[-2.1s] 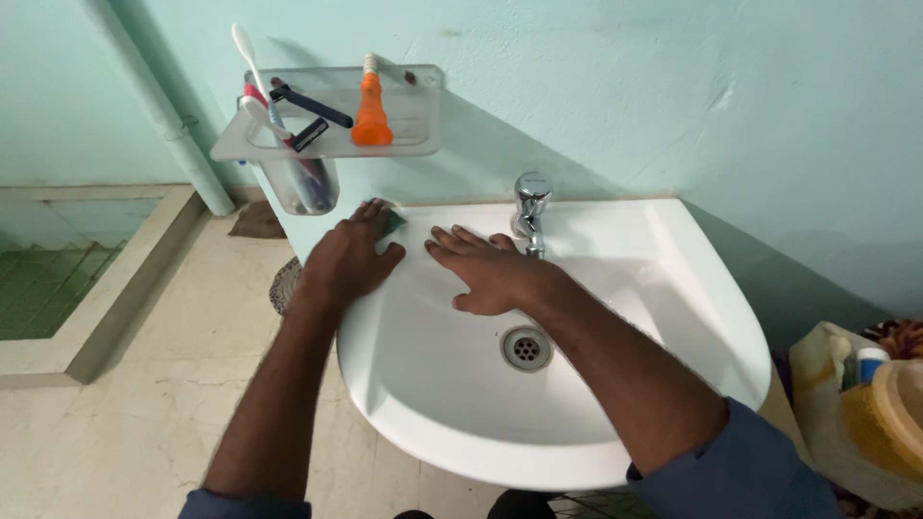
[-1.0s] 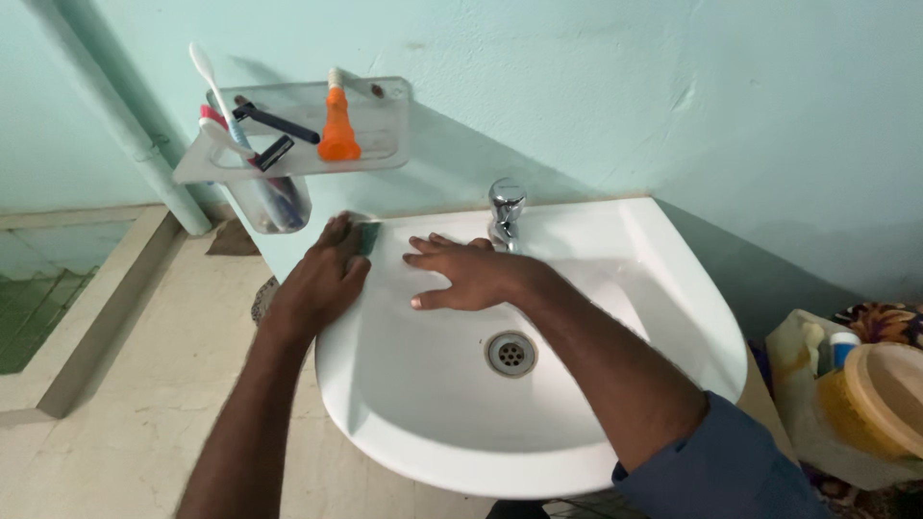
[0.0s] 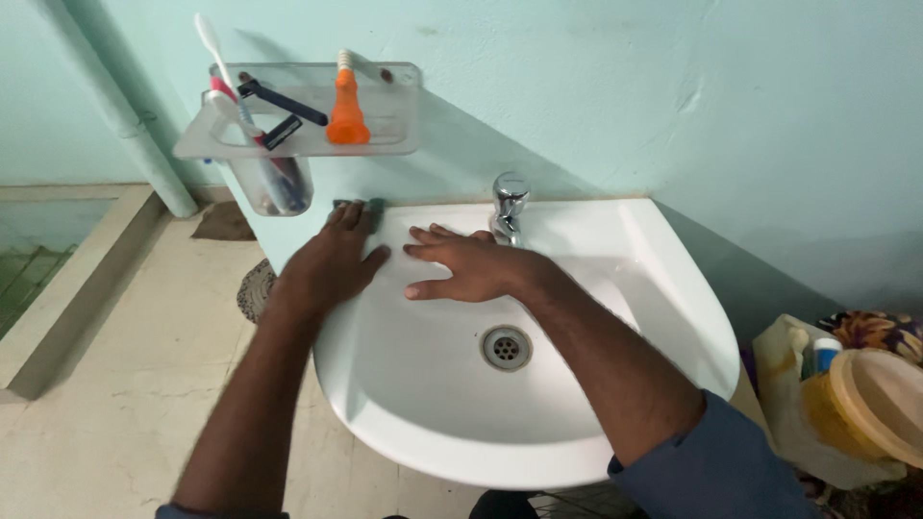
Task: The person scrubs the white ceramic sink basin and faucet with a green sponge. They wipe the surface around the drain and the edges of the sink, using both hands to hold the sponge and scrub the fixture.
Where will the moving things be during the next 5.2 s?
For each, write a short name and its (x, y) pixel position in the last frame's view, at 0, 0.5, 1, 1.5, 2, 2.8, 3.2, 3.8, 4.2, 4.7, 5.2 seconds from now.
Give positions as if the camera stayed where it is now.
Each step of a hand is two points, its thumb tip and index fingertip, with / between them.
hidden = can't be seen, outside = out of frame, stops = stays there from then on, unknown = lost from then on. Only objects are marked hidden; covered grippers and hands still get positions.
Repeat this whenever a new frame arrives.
green scouring sponge: (365, 213) (360, 218) (344, 265) (359, 304) (336, 330) (337, 345) (337, 303) (324, 390) (338, 328) (360, 320) (375, 386)
left hand: (389, 248)/(369, 204) (376, 256)/(357, 212) (368, 312)/(347, 258) (360, 320)/(365, 309) (380, 383)/(290, 309) (382, 405)/(321, 315) (380, 413)/(313, 316) (378, 400)/(323, 325) (367, 400)/(269, 326) (372, 373)/(295, 327) (334, 378)/(292, 330)
right hand: (413, 298)/(410, 249) (416, 296)/(413, 246) (414, 301)/(412, 249) (405, 291)/(362, 240) (374, 336)/(324, 307) (368, 339)/(330, 321) (368, 320)/(334, 295) (353, 377)/(313, 359) (358, 340)/(335, 317) (370, 333)/(354, 321) (374, 390)/(360, 379)

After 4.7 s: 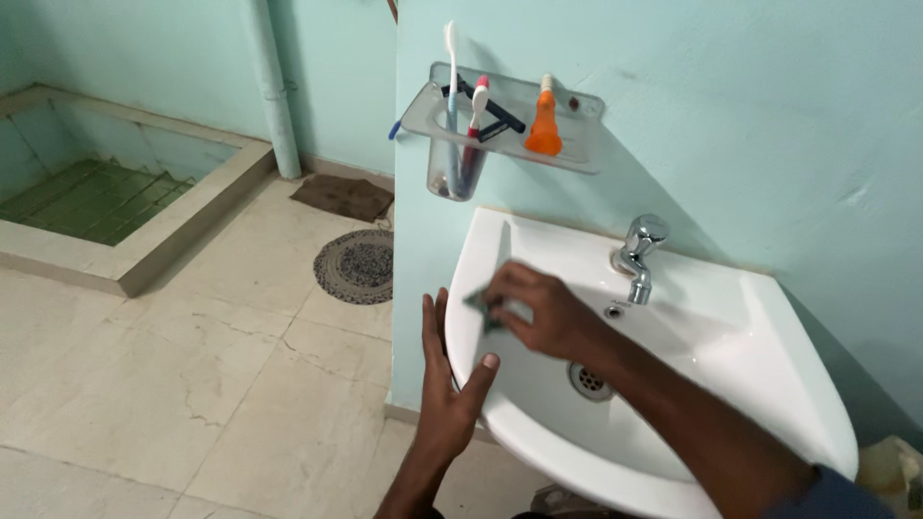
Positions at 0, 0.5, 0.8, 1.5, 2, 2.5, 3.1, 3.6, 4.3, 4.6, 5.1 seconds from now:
green scouring sponge: (486, 307) (492, 369) (475, 303) (472, 256) (442, 303) (482, 247) (468, 268) (492, 248) (495, 246) (513, 255) (509, 239)
left hand: (491, 356)/(424, 297) (467, 349)/(421, 299) (441, 353)/(440, 297) (484, 379)/(423, 300) (484, 378)/(434, 302) (482, 381)/(439, 301) (490, 382)/(446, 302) stops
right hand: (491, 321)/(481, 306) (490, 371)/(480, 358) (480, 327)/(474, 315) (492, 311)/(467, 267) (489, 331)/(443, 287) (486, 293)/(469, 247) (492, 303)/(471, 264) (488, 290)/(495, 241) (488, 291)/(503, 233) (503, 275)/(513, 243) (519, 272)/(509, 233)

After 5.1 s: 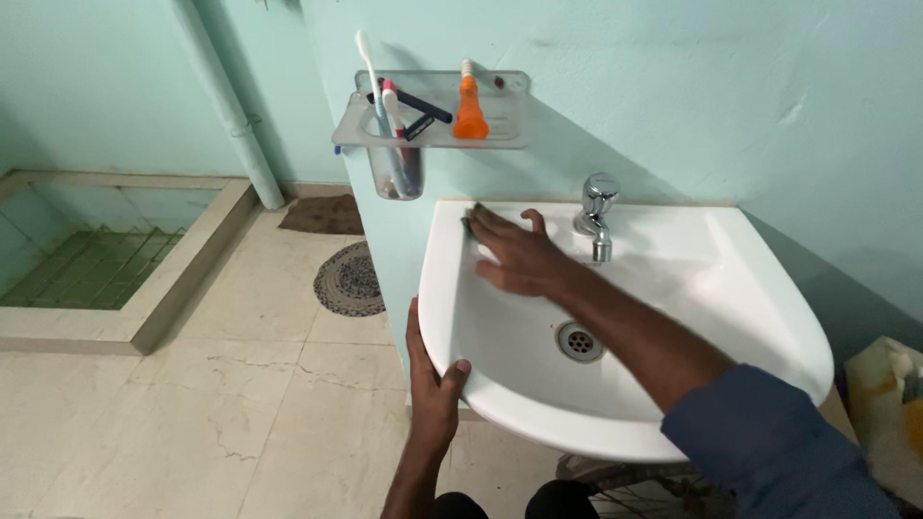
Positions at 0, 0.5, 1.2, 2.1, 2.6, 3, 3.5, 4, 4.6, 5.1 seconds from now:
green scouring sponge: (472, 225) (475, 216) (442, 225) (419, 238) (459, 206) (433, 226) hidden hidden (434, 310) (441, 285)
left hand: (469, 368)/(414, 301) (466, 365)/(414, 300) (472, 371)/(419, 299) (465, 374)/(409, 303) (468, 368)/(414, 300) (464, 374)/(412, 301) (468, 357)/(394, 311) (466, 360)/(373, 318) (463, 360)/(392, 311) (463, 366)/(394, 313)
right hand: (487, 254)/(472, 219) (483, 257)/(464, 213) (438, 270)/(426, 230) (434, 288)/(428, 237) (451, 256)/(452, 209) (435, 279)/(428, 242) (415, 344)/(419, 331) (410, 326)/(422, 329) (443, 311)/(445, 311) (442, 299)/(433, 293)

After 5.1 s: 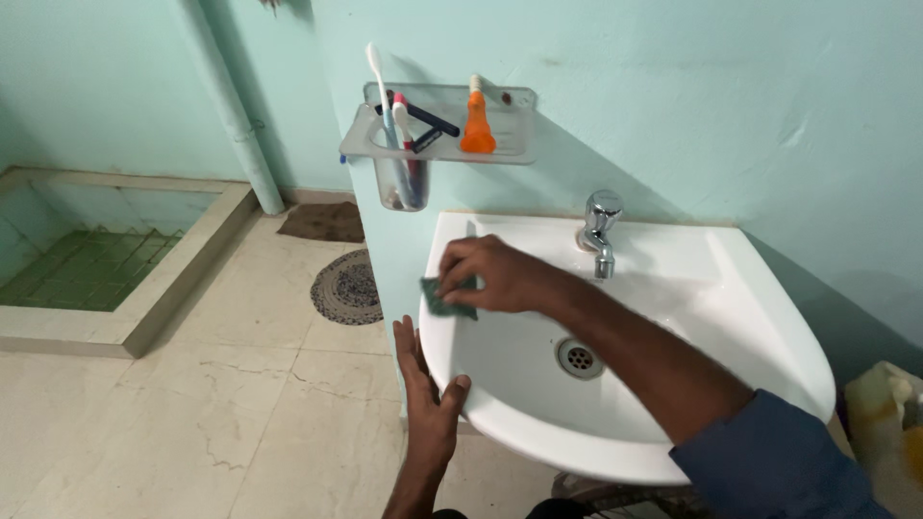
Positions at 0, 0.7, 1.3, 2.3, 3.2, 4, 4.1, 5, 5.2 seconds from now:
green scouring sponge: (446, 298) (417, 293) (426, 265) (429, 272) (476, 225) (474, 239) (471, 256) (435, 233) (424, 263)
left hand: (466, 381)/(397, 325) (469, 377)/(402, 328) (467, 382)/(406, 325) (465, 384)/(416, 323) stops
right hand: (447, 313)/(438, 306) (433, 296)/(421, 292) (444, 293)/(430, 272) (432, 299)/(425, 279) (491, 266)/(474, 238) (483, 276)/(476, 257) (480, 278)/(475, 265) (452, 264)/(436, 235) (444, 282)/(428, 254)

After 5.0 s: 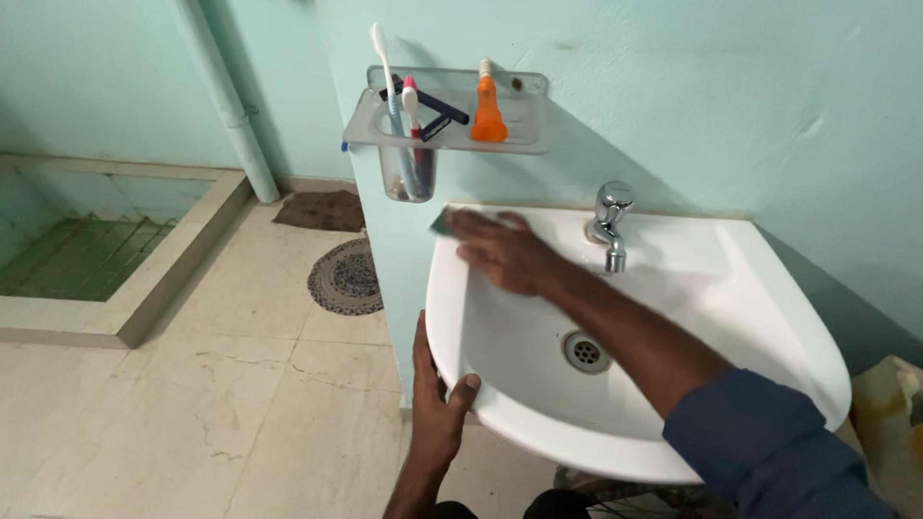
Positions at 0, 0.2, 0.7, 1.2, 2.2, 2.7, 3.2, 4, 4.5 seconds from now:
green scouring sponge: (446, 223) (434, 254) (464, 226) (456, 222) (429, 250) (451, 216) (457, 217) (426, 270) (446, 219)
left hand: (476, 379)/(424, 318) (477, 383)/(425, 315) (479, 376)/(426, 317) (480, 384)/(429, 317) (473, 381)/(426, 319) (478, 382)/(426, 319) (478, 383)/(429, 318) (468, 379)/(438, 312) (457, 371)/(436, 308)
right hand: (463, 255)/(446, 226) (455, 274)/(438, 245) (468, 259)/(460, 222) (457, 266)/(448, 227) (446, 288)/(430, 244) (454, 269)/(450, 220) (449, 270)/(451, 220) (442, 290)/(429, 261) (467, 253)/(446, 224)

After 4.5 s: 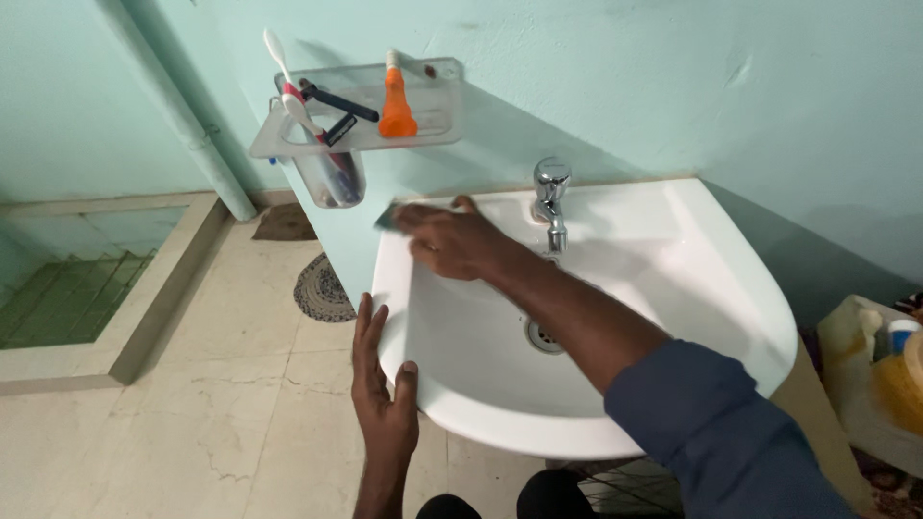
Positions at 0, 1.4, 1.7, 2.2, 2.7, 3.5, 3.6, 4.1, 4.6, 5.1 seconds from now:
green scouring sponge: (392, 219) (382, 275) (405, 213) (396, 276) (391, 318) (384, 292) (396, 284) (397, 360) (368, 317) (387, 282)
left hand: (411, 372)/(384, 312) (428, 382)/(375, 315) (428, 375)/(372, 312) (429, 378)/(374, 312) (430, 371)/(375, 310) (428, 376)/(374, 316) (427, 375)/(371, 313) (426, 367)/(373, 311) (426, 373)/(376, 314) (429, 379)/(374, 317)
right hand: (417, 251)/(395, 224) (401, 313)/(383, 275) (405, 271)/(399, 218) (413, 297)/(404, 291) (408, 322)/(395, 319) (401, 313)/(386, 305) (410, 308)/(395, 303) (415, 360)/(398, 358) (391, 324)/(375, 325) (397, 298)/(383, 301)

